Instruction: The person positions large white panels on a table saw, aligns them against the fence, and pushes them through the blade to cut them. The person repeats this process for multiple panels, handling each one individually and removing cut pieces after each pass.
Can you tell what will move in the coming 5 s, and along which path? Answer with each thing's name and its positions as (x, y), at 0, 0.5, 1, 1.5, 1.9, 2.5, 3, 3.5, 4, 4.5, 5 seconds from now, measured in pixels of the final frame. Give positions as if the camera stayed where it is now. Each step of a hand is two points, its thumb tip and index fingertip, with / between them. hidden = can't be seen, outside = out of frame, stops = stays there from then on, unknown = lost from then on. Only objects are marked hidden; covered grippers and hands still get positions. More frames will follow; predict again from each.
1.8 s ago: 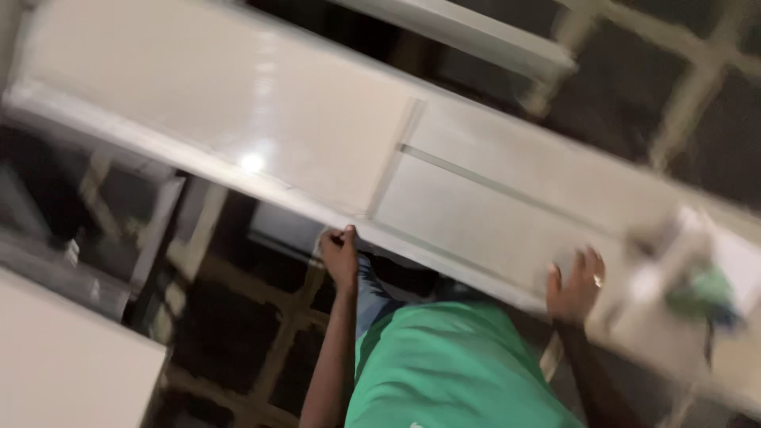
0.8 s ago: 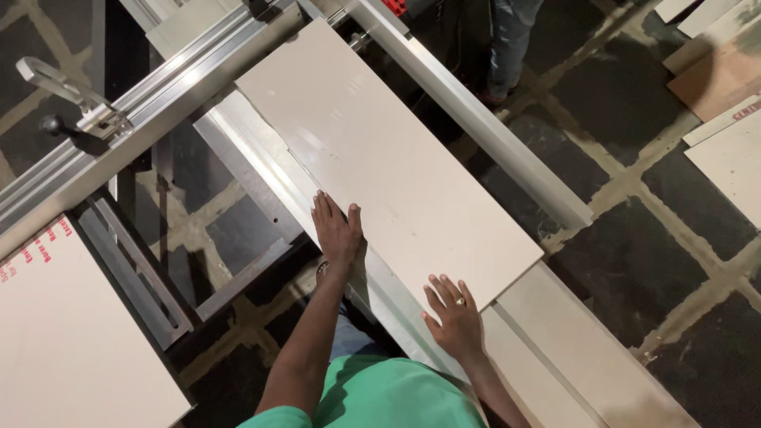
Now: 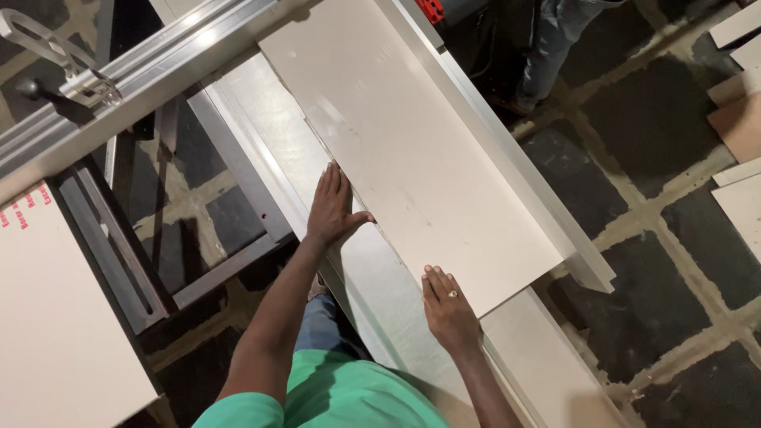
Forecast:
long white panel: (410, 149) (416, 139) (436, 129) (422, 98) (408, 98) (396, 109) (369, 98) (350, 97) (322, 56) (345, 62) (418, 147)
aluminium sliding saw table with crosscut fence: (375, 256) (388, 256) (412, 256) (420, 240) (402, 226) (408, 243) (380, 221) (371, 212) (363, 201) (359, 198) (413, 247)
left hand: (375, 220)/(341, 167) (379, 204)/(345, 155) (391, 179)/(351, 136) (392, 212)/(367, 191) (358, 205)/(328, 206) (333, 210)/(316, 222) (305, 191)/(307, 211) (295, 172)/(303, 191) (309, 176)/(313, 187) (326, 192)/(327, 204) (397, 269)/(395, 265)
right hand: (423, 299)/(425, 276) (424, 280)/(426, 256) (439, 254)/(439, 230) (433, 219)/(427, 196) (423, 208)/(417, 187) (394, 197)/(388, 171) (360, 175)/(352, 152) (358, 186)/(346, 165) (372, 202)/(357, 183) (387, 221)/(376, 199) (453, 286)/(444, 265)

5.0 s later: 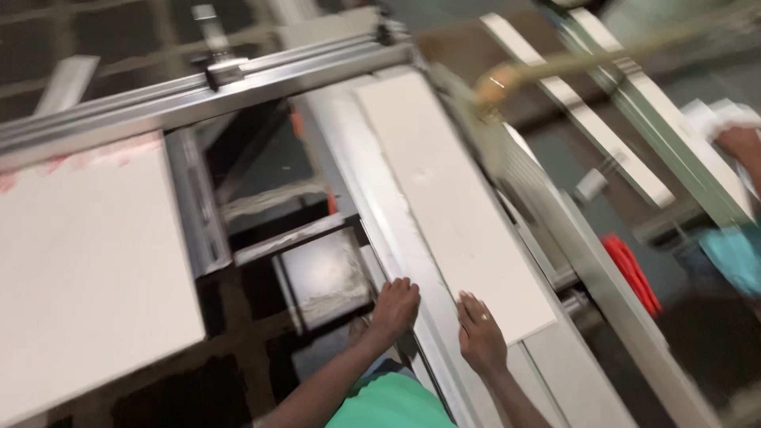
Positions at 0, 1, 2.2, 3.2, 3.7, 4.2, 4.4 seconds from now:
long white panel: (452, 202) (460, 241) (472, 236) (481, 230) (471, 238) (470, 235) (461, 226)
aluminium sliding saw table with crosscut fence: (434, 279) (430, 317) (420, 309) (442, 306) (438, 315) (449, 311) (437, 304)
left hand: (414, 302)/(412, 298) (439, 295)/(414, 252) (445, 272)/(427, 236) (443, 242)/(423, 211) (485, 311)/(468, 276) (431, 282)/(406, 258) (373, 264)/(342, 262)
right hand: (464, 322)/(460, 299) (473, 391)/(469, 364) (491, 366)/(481, 346) (488, 319)/(478, 302) (482, 305)/(472, 285) (481, 293)/(471, 278) (466, 278)/(456, 264)

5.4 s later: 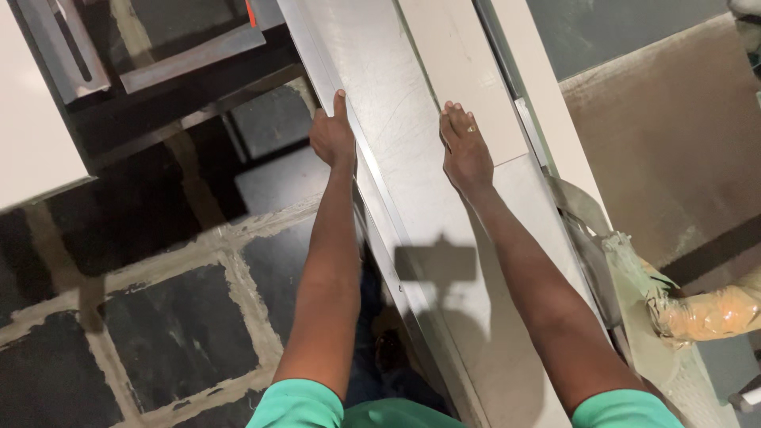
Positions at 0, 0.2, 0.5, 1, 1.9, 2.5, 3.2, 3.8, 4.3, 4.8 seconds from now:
long white panel: (458, 59) (460, 63) (472, 69) (472, 78) (503, 88) (491, 117) (495, 152) (498, 144) (509, 123) (528, 118)
aluminium sliding saw table with crosscut fence: (422, 166) (424, 166) (427, 175) (433, 200) (462, 211) (460, 229) (415, 227) (419, 206) (426, 175) (450, 170)
left hand: (341, 92)/(338, 126) (343, 89)/(341, 124) (345, 94)/(343, 130) (354, 131)/(348, 160) (309, 238)/(303, 235) (449, 214)/(437, 158) (477, 184)/(455, 124) (485, 174)/(460, 115) (488, 142)/(463, 84) (499, 109)/(475, 52)
right hand: (452, 137)/(444, 111) (457, 143)/(448, 118) (459, 151)/(452, 125) (470, 187)/(463, 162) (510, 266)/(508, 244) (500, 297)/(497, 273) (520, 286)/(513, 258) (516, 280)/(499, 254) (520, 243)/(501, 222) (522, 191)/(508, 177)

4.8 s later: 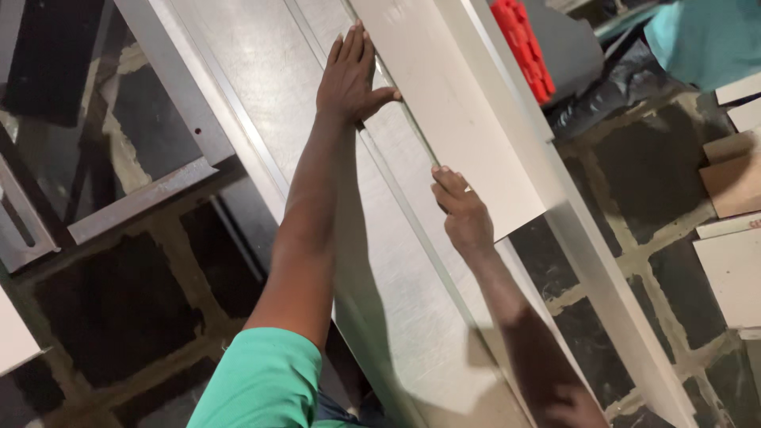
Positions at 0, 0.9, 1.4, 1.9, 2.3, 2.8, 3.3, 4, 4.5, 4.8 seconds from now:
long white panel: (446, 101) (449, 111) (444, 117) (414, 62) (369, 22) (258, 25) (308, 71) (308, 71) (396, 148) (401, 158)
aluminium sliding saw table with crosscut fence: (369, 190) (388, 265) (409, 289) (394, 247) (349, 204) (329, 161) (317, 190) (341, 207) (385, 263) (388, 284)
left hand: (408, 102)/(364, 29) (348, 221)/(329, 193) (339, 219)/(324, 193) (299, 194)/(249, 188) (264, 177)/(250, 192) (235, 149)/(240, 172) (206, 138)/(221, 170) (245, 160)/(251, 174) (310, 228)/(307, 245) (315, 260)/(305, 273)
right hand: (453, 199)/(433, 186) (454, 180)/(435, 169) (452, 175)/(433, 166) (439, 148)/(418, 139) (398, 125)/(400, 85) (358, 212)/(365, 169) (367, 286)/(368, 261) (420, 285)/(458, 268) (453, 296)/(501, 292) (469, 303)/(515, 299)

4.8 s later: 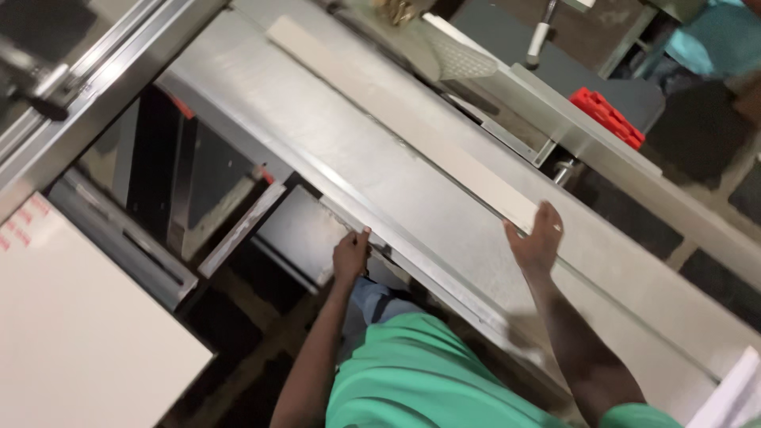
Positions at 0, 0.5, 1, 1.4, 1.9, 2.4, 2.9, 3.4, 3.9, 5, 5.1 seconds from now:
long white panel: (402, 125) (403, 133) (401, 149) (406, 164) (426, 129) (417, 110) (392, 79) (355, 58) (365, 63) (370, 73) (370, 75)
green push stick: (585, 119) (585, 119) (585, 119) (585, 119) (585, 119) (585, 119) (585, 119) (585, 119) (438, 80) (466, 101) (465, 96)
aluminium sliding saw table with crosscut fence: (416, 190) (399, 170) (384, 169) (379, 174) (375, 185) (390, 175) (373, 160) (403, 171) stops
left hand: (368, 229)/(364, 248) (307, 154)/(275, 156) (315, 168)/(298, 164) (324, 167)/(298, 160) (412, 131)/(368, 105) (395, 102)/(359, 83) (389, 93)/(365, 79) (384, 96)/(372, 87) (394, 97)/(374, 90) (401, 100)/(379, 97) (402, 100)/(380, 98)
right hand: (505, 224)/(541, 203) (509, 233)/(543, 211) (515, 264)/(544, 240) (516, 266)/(550, 244) (535, 218)/(554, 222) (507, 201)/(528, 196) (451, 153)/(463, 150) (387, 94)/(387, 82) (481, 98)/(486, 101) (513, 108)/(518, 112) (511, 105)/(516, 101)

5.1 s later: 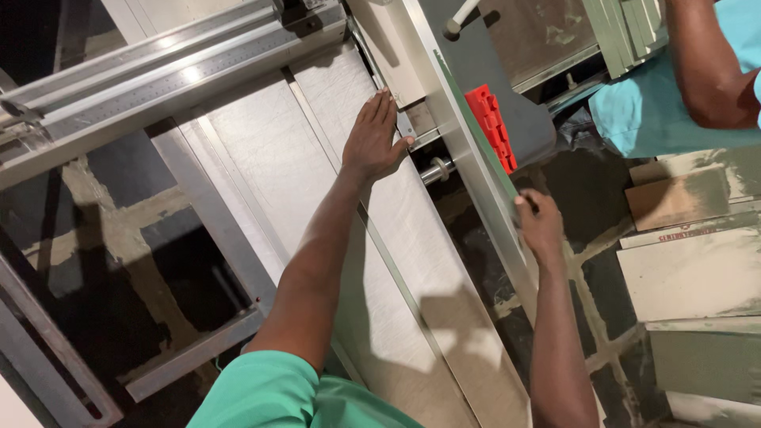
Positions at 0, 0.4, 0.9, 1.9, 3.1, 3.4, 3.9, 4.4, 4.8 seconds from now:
long white panel: (392, 57) (397, 50) (398, 39) hidden hidden hidden hidden hidden hidden
large white panel with red print: (14, 404) (14, 404) (14, 404) (14, 404) (14, 404) (14, 404) outside outside outside
green push stick: (479, 137) (501, 153) (441, 168) (485, 67) hidden hidden hidden hidden hidden
aluminium sliding saw table with crosscut fence: (375, 244) (375, 244) (375, 244) (359, 210) (281, 390) outside stops
left hand: (415, 134)/(390, 98) (414, 133)/(392, 96) (417, 127)/(394, 89) (418, 115)/(400, 80) (345, 272)/(355, 244) (252, 301)/(261, 281) outside outside outside
right hand: (517, 201)/(523, 195) (520, 223)/(537, 204) (456, 237)/(468, 218) (502, 171)/(518, 152) (377, 225)/(387, 219) (371, 193)/(387, 181) (81, 258)/(89, 241) (38, 270)/(61, 256) (221, 330)/(232, 317)

